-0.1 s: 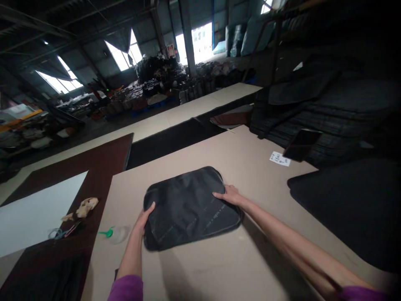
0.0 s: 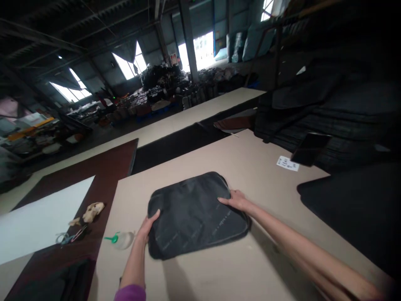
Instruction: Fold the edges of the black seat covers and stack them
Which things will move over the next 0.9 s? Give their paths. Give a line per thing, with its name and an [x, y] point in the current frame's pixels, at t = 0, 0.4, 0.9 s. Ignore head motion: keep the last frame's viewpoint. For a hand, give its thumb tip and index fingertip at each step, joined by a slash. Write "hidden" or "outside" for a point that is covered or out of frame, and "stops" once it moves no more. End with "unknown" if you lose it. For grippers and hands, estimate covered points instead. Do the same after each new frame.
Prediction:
stack of black seat covers: [196, 214] [199, 215] [231, 300]
left hand: [160, 210]/[162, 213] [159, 212]/[165, 215] [171, 294]/[167, 281]
right hand: [219, 199]/[225, 194] [220, 196]/[219, 200] [274, 276]/[261, 253]

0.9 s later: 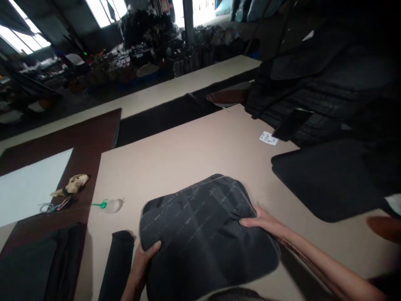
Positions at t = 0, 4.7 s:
stack of black seat covers: [207, 238] [206, 266]
left hand: [158, 239]/[155, 231] [159, 262]/[152, 250]
right hand: [242, 221]/[235, 207] [244, 235]/[251, 218]

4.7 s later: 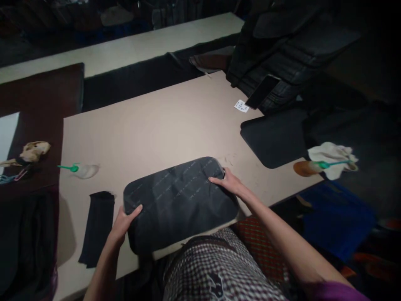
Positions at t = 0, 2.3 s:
right hand: [211, 178]/[219, 168] [212, 181]/[213, 180]

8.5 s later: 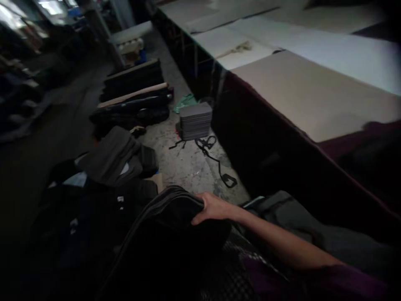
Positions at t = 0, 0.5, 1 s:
stack of black seat covers: [164, 247] [185, 157] [193, 117]
right hand: [192, 225]/[189, 211] [204, 169]/[208, 164] [222, 114]/[223, 115]

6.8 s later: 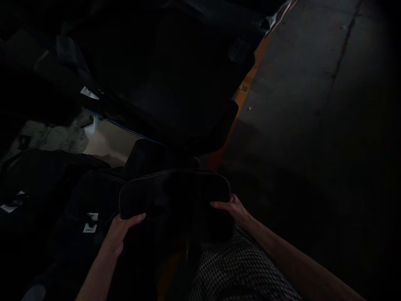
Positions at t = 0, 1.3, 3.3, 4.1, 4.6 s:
stack of black seat covers: [175, 209] [167, 186] outside [169, 173] [167, 171]
left hand: [146, 213]/[142, 206] [135, 173]/[130, 168] outside [144, 161]/[139, 159] [140, 160]/[128, 149]
right hand: [212, 203]/[212, 196] [202, 187]/[205, 183] outside/[199, 284] [201, 178]/[199, 175] [191, 177]/[191, 176]

